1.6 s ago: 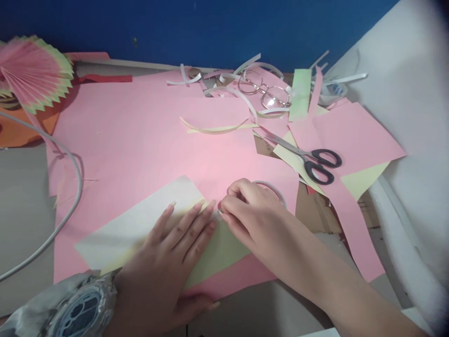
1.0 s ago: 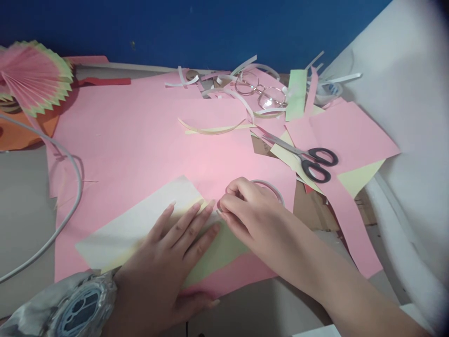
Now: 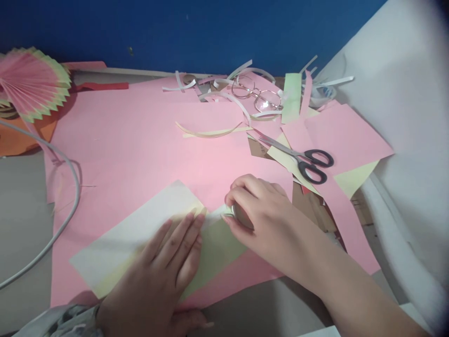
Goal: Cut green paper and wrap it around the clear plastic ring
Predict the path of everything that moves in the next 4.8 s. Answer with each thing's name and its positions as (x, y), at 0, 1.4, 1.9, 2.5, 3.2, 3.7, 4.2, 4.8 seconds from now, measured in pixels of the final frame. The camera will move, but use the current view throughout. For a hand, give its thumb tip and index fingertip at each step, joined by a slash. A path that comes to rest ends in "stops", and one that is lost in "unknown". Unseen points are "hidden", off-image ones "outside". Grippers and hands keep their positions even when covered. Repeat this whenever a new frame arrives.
left hand: (213, 316)/(203, 237) (216, 302)/(218, 228) (217, 306)/(223, 234) (216, 307)/(220, 229) (219, 305)/(219, 227) (217, 295)/(222, 228) stops
right hand: (234, 213)/(234, 212) (230, 217)/(232, 225) (230, 215)/(232, 223) (230, 216)/(232, 224) (233, 216)/(234, 225) (230, 215)/(234, 222) (239, 220)/(241, 221) (241, 218)/(243, 225)

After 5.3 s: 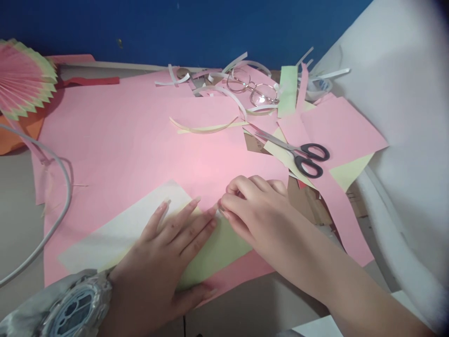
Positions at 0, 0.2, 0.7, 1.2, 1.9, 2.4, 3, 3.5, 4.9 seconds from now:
left hand: (213, 285)/(218, 223) (215, 282)/(216, 223) (215, 290)/(207, 230) (213, 275)/(213, 225) (212, 284)/(216, 225) (214, 285)/(217, 225) (221, 293)/(217, 223) (223, 281)/(219, 218) (220, 222)/(222, 202)
right hand: (235, 211)/(237, 220) (234, 209)/(236, 219) (239, 210)/(237, 221) (239, 210)/(237, 221) (229, 211)/(235, 220) (232, 209)/(238, 214) (234, 209)/(237, 214) (233, 208)/(235, 213) (245, 204)/(245, 211)

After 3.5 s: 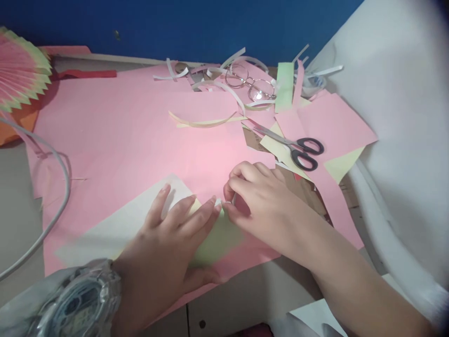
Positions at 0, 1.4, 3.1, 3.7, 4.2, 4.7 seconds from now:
green paper sheet: (210, 244) (206, 248) (234, 203) (237, 205) (241, 209) (244, 214)
thin white tape ring: hidden (246, 180) (237, 163) stops
black-handled scissors: (290, 143) (290, 143) (319, 123) (305, 162) (292, 199) (282, 203)
left hand: (226, 269)/(221, 210) (222, 212)/(224, 194) (241, 170)/(221, 191) (240, 165)/(224, 188) (245, 177)/(222, 197) (249, 184)/(232, 201)
right hand: (234, 200)/(236, 205) (246, 194)/(246, 201) (329, 138)/(311, 131) unknown

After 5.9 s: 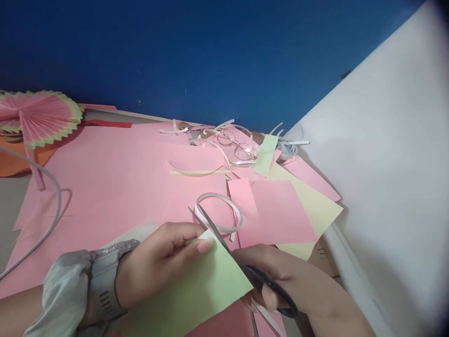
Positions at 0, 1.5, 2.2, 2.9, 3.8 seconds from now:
right hand: (243, 304)/(238, 293) (248, 297)/(239, 289) (259, 299)/(248, 293) (255, 290)/(251, 294) (252, 285)/(254, 294)

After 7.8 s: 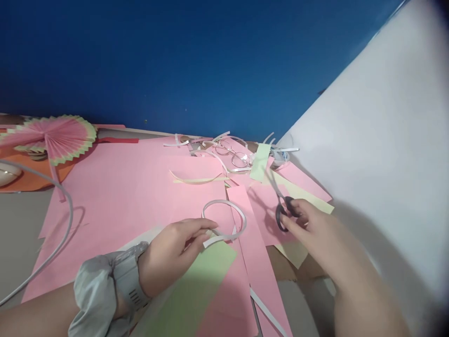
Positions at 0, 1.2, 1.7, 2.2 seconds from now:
thin white tape ring: (224, 220) (215, 221) stops
black-handled scissors: (280, 198) hidden hidden (268, 195)
small pink sheet with a long strip: (261, 213) (288, 196) (295, 152) (301, 121)
right hand: (280, 218)/(279, 216) (297, 183)/(294, 191) unknown

